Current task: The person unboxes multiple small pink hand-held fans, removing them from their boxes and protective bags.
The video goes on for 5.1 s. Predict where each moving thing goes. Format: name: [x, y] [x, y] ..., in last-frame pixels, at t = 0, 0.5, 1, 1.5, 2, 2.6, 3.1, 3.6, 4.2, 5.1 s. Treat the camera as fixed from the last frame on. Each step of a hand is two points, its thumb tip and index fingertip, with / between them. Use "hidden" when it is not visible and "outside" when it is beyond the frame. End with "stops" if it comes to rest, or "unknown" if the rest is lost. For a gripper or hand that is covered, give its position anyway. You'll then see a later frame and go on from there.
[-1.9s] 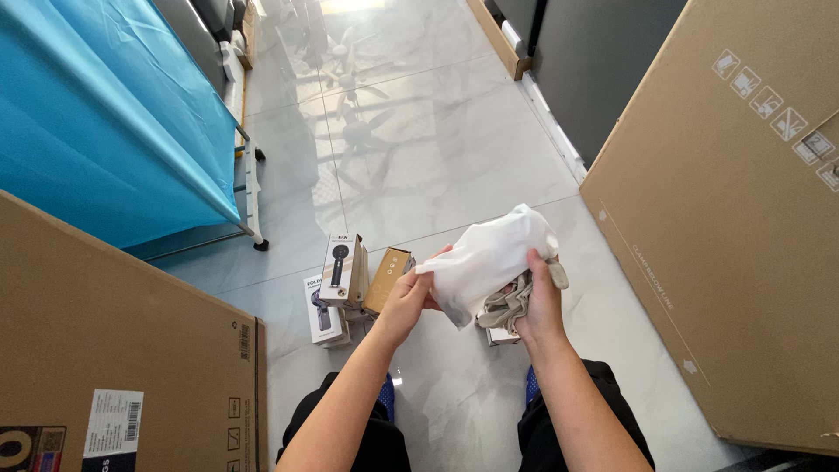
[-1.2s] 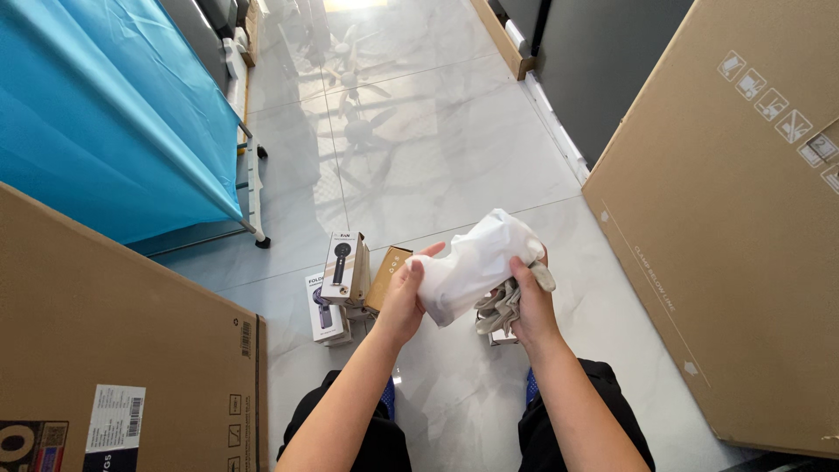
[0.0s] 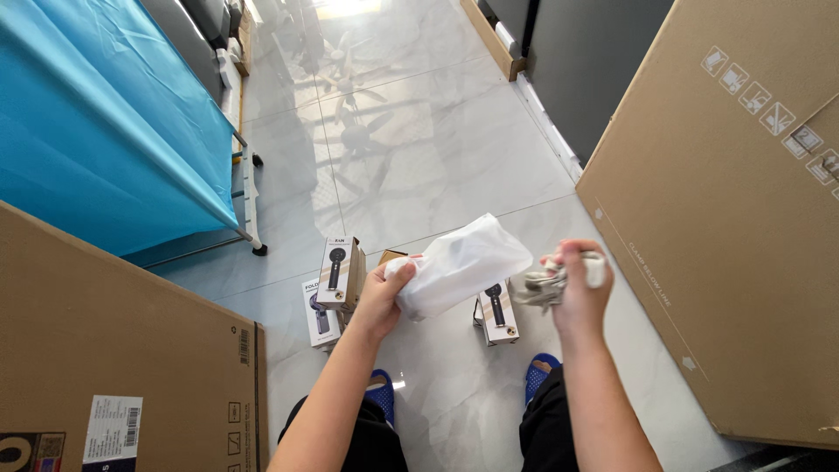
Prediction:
fan in white protective bag: [461, 266] [468, 300] [451, 293] [472, 255] [512, 229] [541, 216] [544, 222] [551, 229] [558, 228] [541, 234]
grey work gloves: [548, 282] [541, 293] [553, 296] [497, 307] [523, 274] [543, 265] [549, 271] [554, 277] [563, 277] [551, 289]
white and tan fan box: [497, 311] [497, 311] [497, 311] [497, 311] [497, 311] [492, 273] [494, 280] [494, 280] [497, 280] [399, 341]
left hand: [410, 264]/[422, 260] [424, 286]/[432, 285] [408, 283]/[416, 282] [427, 265]/[440, 260] [451, 243]/[466, 253] [512, 316]/[501, 289] [507, 327]/[495, 290] [510, 312]/[493, 277] [511, 306]/[473, 277] [397, 281]/[418, 278]
right hand: [567, 245]/[564, 250] [509, 279]/[512, 281] [540, 252]/[534, 255] [485, 273]/[496, 255] [523, 229]/[539, 215] [541, 225]/[566, 210] [547, 228]/[568, 215] [554, 234]/[575, 222] [565, 231]/[589, 214] [588, 242]/[564, 235]

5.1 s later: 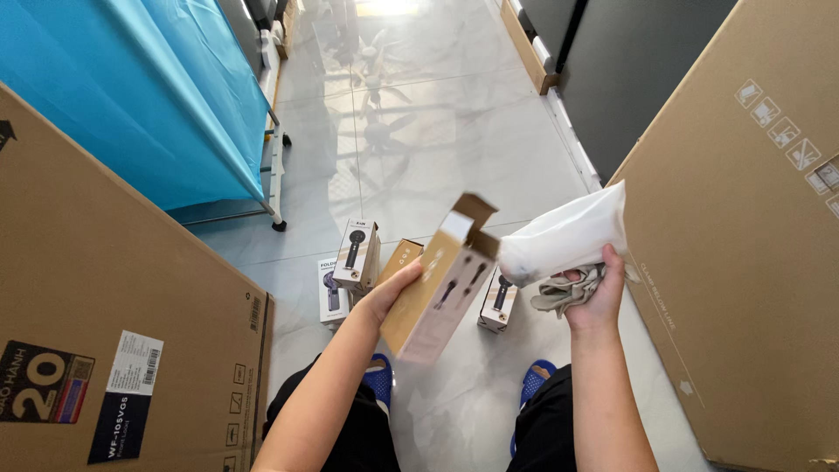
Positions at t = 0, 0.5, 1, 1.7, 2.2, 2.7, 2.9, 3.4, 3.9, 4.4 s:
fan in white protective bag: [564, 237] [575, 241] [538, 248] [527, 259] [527, 253] [525, 251] [522, 251] [523, 245] [525, 245] [564, 237]
grey work gloves: [566, 290] [573, 293] [556, 296] [553, 301] [547, 303] [543, 302] [540, 302] [535, 294] [524, 296] [558, 289]
white and tan fan box: [438, 291] [431, 301] [437, 313] [438, 325] [441, 318] [450, 318] [453, 324] [475, 335] [495, 340] [465, 312]
left hand: [421, 263]/[439, 265] [416, 285]/[436, 266] [425, 296]/[444, 276] [425, 305]/[453, 295] [421, 303]/[450, 279] [437, 303]/[462, 277] [439, 304]/[462, 277] [464, 291]/[474, 268] [491, 308]/[455, 253] [460, 273]/[458, 245]
right hand: [609, 249]/[586, 241] [625, 251]/[598, 226] [582, 255]/[563, 248] [564, 263]/[546, 256] [572, 260]/[550, 258] [574, 252]/[549, 251] [567, 252]/[548, 254] [556, 254]/[550, 251] [559, 255]/[551, 250] [605, 247]/[578, 239]

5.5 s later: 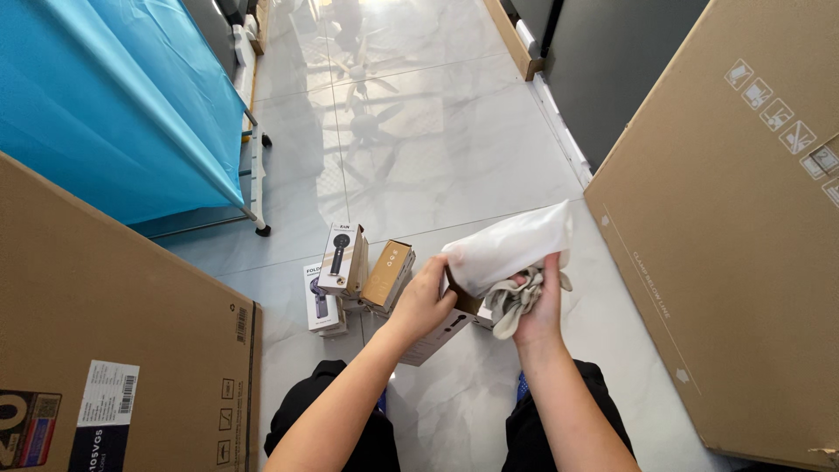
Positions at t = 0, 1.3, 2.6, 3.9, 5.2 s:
fan in white protective bag: [507, 248] [496, 246] [454, 280] [423, 273] hidden
grey work gloves: [515, 299] [508, 292] [490, 305] [469, 310] [472, 315]
white and tan fan box: [439, 324] [426, 333] [402, 326] [425, 305] [447, 291]
left hand: [450, 292]/[449, 261] [431, 271]/[440, 252] [426, 269]/[431, 236] [377, 253]/[390, 248] [418, 276]/[398, 212]
right hand: [559, 250]/[526, 251] [534, 244]/[516, 251] [459, 306]/[478, 271] [434, 325]/[464, 259] [440, 317]/[473, 265]

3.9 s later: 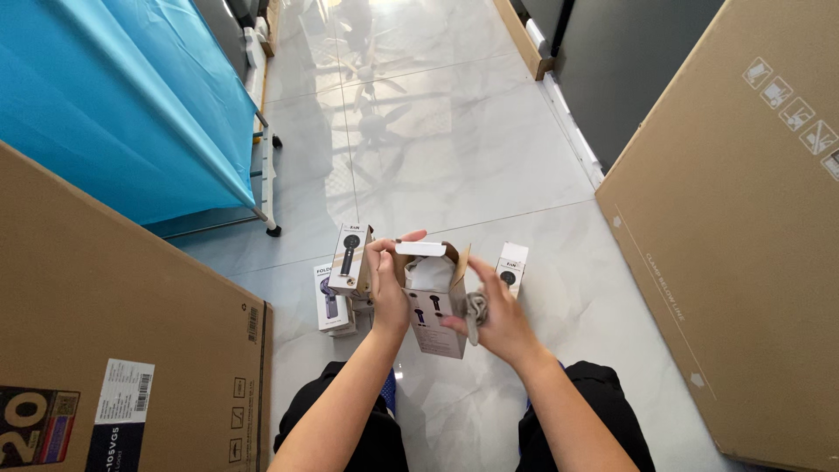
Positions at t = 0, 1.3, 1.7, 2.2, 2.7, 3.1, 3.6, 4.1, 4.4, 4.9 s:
grey work gloves: [476, 311] [479, 315] [484, 310] [485, 309] [484, 313] [528, 292] [570, 274] [550, 261] [516, 261] [522, 294]
white and tan fan box: [435, 304] [447, 297] [452, 295] [453, 299] [449, 313] [503, 261] [500, 259] [510, 262] stops
white and tan fan box: [396, 267] [396, 267] [396, 267] [396, 267] [396, 267] [396, 267] [396, 267] [396, 267] [409, 261] [456, 233]
left hand: [385, 254]/[397, 249] [426, 277]/[405, 214] [424, 287]/[445, 255] [441, 285]/[441, 284] [453, 285]/[451, 274] [480, 276]/[479, 241] [502, 279]/[484, 257] [476, 266]/[463, 244] [410, 292]/[386, 258] [448, 262]/[432, 241]
right hand: [442, 325]/[471, 260] [447, 318]/[480, 266] [451, 312]/[487, 262] [452, 311]/[482, 260] [458, 302]/[465, 273] [531, 244]/[550, 217] [596, 239]/[588, 239] [583, 226]/[576, 232] [533, 232]/[537, 225] [532, 251]/[527, 242]

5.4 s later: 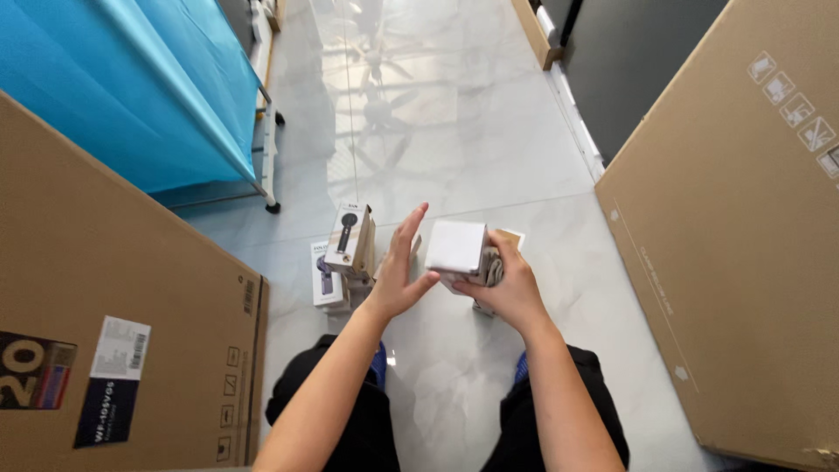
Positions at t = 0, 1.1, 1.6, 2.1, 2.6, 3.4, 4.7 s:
grey work gloves: [493, 270] [479, 284] [476, 287] [477, 282] [478, 277] [475, 279] [462, 286]
white and tan fan box: [456, 254] [437, 267] [435, 268] [436, 266] [440, 267] [448, 267] [440, 267]
left hand: [444, 273]/[420, 209] [422, 247]/[428, 227] [422, 250]/[422, 242] [416, 247]/[419, 254] [413, 246]/[416, 231] [432, 251]/[434, 244] [440, 270]/[439, 245]
right hand: [456, 286]/[482, 236] [449, 307]/[462, 251] [446, 312]/[458, 254] [445, 305]/[462, 248] [441, 295]/[469, 248] [441, 292]/[473, 252] [435, 305]/[464, 251]

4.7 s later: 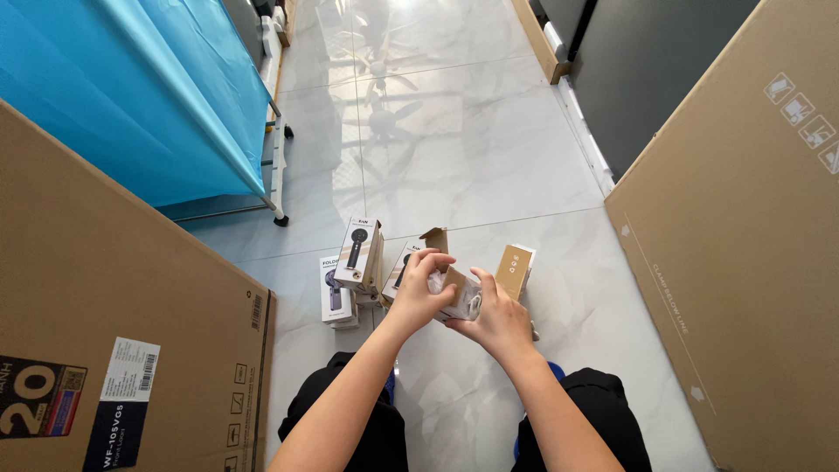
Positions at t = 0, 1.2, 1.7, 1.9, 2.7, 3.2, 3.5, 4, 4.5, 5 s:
grey work gloves: [475, 305] [483, 300] [477, 303] [476, 302] [493, 301] [553, 320] [556, 302] [545, 304] hidden hidden
white and tan fan box: [455, 291] [455, 287] [450, 297] [450, 298] [471, 300] [519, 288] [532, 276] [522, 277] stops
pink fan in translucent bag: [437, 281] [435, 278] [432, 276] [430, 275] [390, 263] [389, 271] [406, 273] [434, 277] [435, 274] [409, 271]
left hand: [452, 289]/[451, 263] [434, 282]/[435, 265] [427, 268]/[426, 261] [421, 263]/[420, 261] [353, 233]/[354, 233] [372, 238]/[369, 236] [397, 243]/[394, 240] [429, 253]/[427, 251] [434, 253]/[431, 252] [392, 249]/[393, 242]
right hand: [446, 325]/[476, 269] [451, 317]/[478, 268] [444, 323]/[472, 273] [442, 323]/[470, 275] [465, 321]/[490, 278] [526, 276]/[538, 273] [530, 255]/[565, 260] [521, 258]/[556, 246] [486, 289]/[491, 254] [444, 313]/[451, 291]

